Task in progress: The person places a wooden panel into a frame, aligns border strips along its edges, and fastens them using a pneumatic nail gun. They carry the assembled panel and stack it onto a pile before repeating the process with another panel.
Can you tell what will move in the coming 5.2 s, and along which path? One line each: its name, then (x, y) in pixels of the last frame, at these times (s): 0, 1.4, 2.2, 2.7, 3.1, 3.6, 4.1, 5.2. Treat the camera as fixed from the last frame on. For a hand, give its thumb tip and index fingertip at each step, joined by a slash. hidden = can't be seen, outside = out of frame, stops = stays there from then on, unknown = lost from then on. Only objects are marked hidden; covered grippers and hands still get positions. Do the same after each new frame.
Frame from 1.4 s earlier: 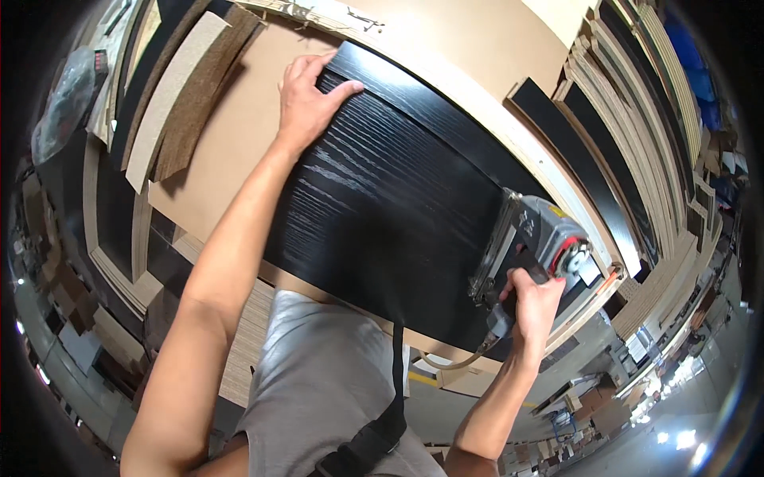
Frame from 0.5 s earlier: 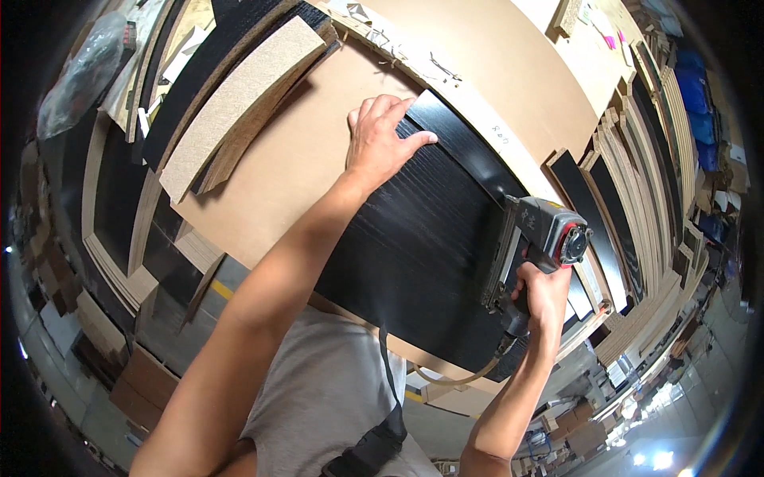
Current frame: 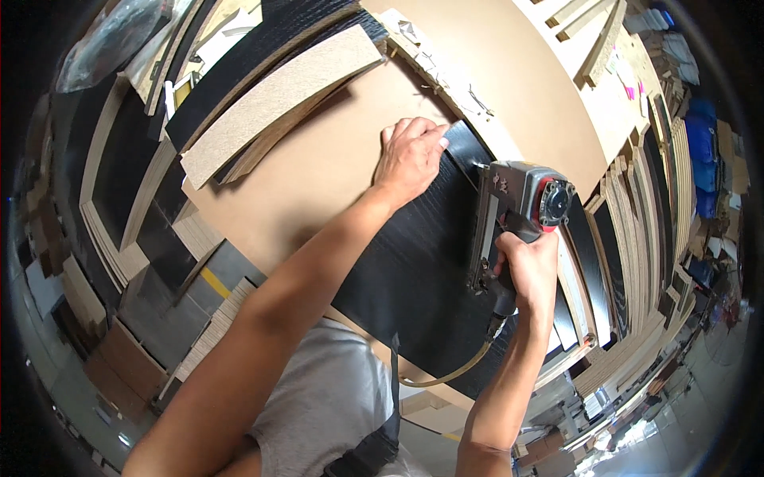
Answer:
grey and red pneumatic nail gun: (521, 205) (463, 336) (405, 369) (412, 387) (438, 399) (448, 406) (469, 416) (565, 374)
short black wood-grain border strip: hidden hidden (292, 6) outside (445, 266) (520, 366) (519, 379) (524, 376)
short black wood-grain border strip: hidden hidden (307, 11) outside (431, 244) (421, 287) stops
left hand: (443, 143)/(447, 128) (441, 142)/(443, 120) (278, 49)/(266, 8) (268, 36)/outside (387, 248)/(395, 211) (485, 355)/(506, 340) (494, 376)/(525, 356) unknown
right hand: (508, 238)/(504, 243) (442, 364)/(450, 360) (384, 384)/(393, 383) (392, 400)/(399, 398) (421, 409)/(424, 408) (432, 411)/(430, 411) (453, 420)/(455, 418) (555, 381)/(553, 383)

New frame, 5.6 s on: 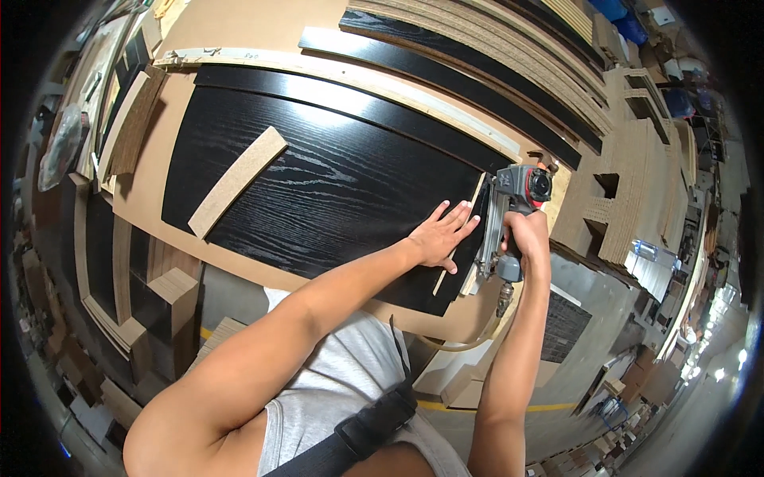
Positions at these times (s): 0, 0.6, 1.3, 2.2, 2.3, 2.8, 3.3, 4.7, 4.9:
grey and red pneumatic nail gun: (517, 197) (496, 257) (478, 301) (468, 318) (469, 316) (467, 317) (449, 330) (249, 229) (246, 224)
short black wood-grain border strip: (468, 238) (470, 232) (471, 232) (471, 234) (468, 233) (475, 229) (481, 225) stops
short black wood-grain border strip: (235, 180) (235, 180) (235, 180) (235, 180) (235, 180) (235, 180) (235, 180) (196, 156) (200, 143)
left hand: (454, 270)/(475, 216) (444, 274)/(461, 222) (438, 266)/(463, 222) stops
right hand: (507, 218)/(506, 226) (487, 277)/(485, 282) (464, 319)/(463, 313) (452, 336)/(454, 331) (451, 333)/(453, 327) (451, 333)/(450, 329) (430, 342)/(428, 343) (237, 269)/(242, 254) (234, 264)/(236, 254)

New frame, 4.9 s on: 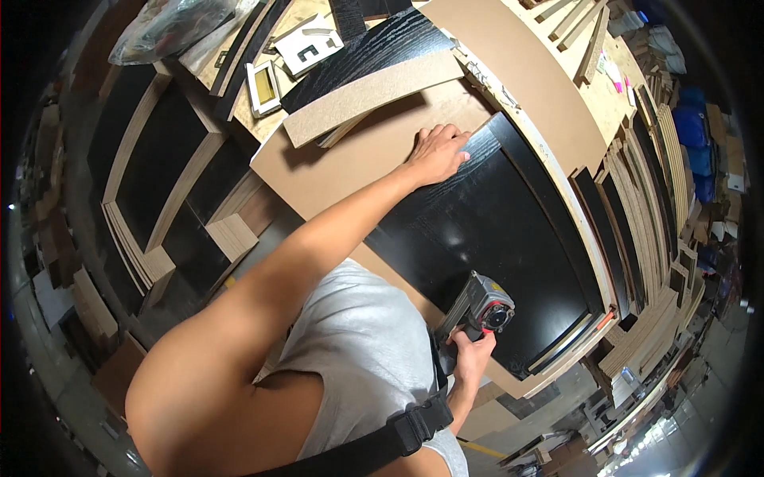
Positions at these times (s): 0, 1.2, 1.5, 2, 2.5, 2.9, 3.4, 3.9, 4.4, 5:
grey and red pneumatic nail gun: (483, 306) (529, 183) (529, 186) (531, 170) (528, 161) (502, 238) (493, 276) (491, 216) (482, 209) (448, 251)
short black wood-grain border strip: (444, 180) (457, 189) (456, 191) (452, 191) (444, 195) (446, 180) (435, 192) stops
left hand: (466, 157)/(468, 134) (479, 153)/(476, 138) (478, 154)/(476, 139) (476, 152)/(473, 137) (476, 150)/(473, 135) (433, 192)/(431, 172) (394, 226)/(393, 212) (395, 226)/(394, 212) (395, 227)/(394, 212) (397, 221)/(399, 210)
right hand: (456, 332)/(461, 325) (514, 204)/(513, 193) (512, 207)/(511, 196) (517, 195)/(514, 184) (515, 187)/(513, 182) (483, 274)/(486, 262) (468, 304)/(479, 293) (474, 249)/(475, 241) (470, 245)/(469, 236) (442, 287)/(443, 282)

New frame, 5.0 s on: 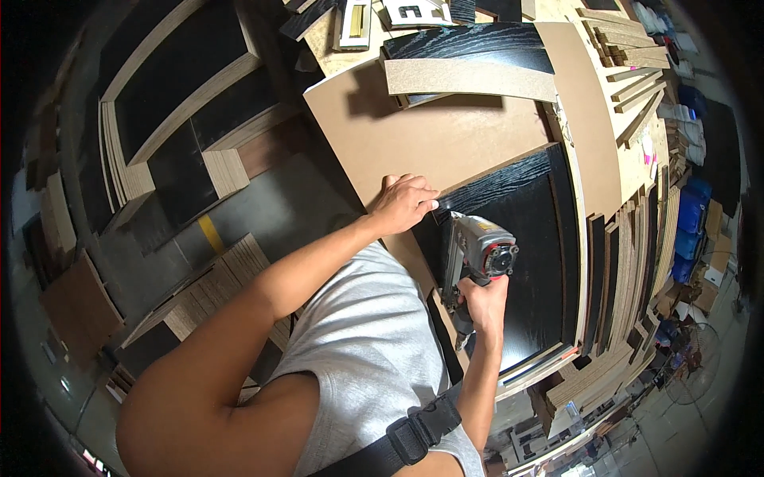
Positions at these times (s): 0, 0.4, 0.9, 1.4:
grey and red pneumatic nail gun: (480, 250) (472, 249) (471, 253) (467, 332)
left hand: (433, 206)/(436, 196) (433, 205)/(436, 196) (433, 205)/(435, 197) (460, 136)/(462, 97)
right hand: (465, 283)/(467, 278) (458, 280)/(461, 281) (454, 285)/(459, 289) (441, 346)/(446, 345)

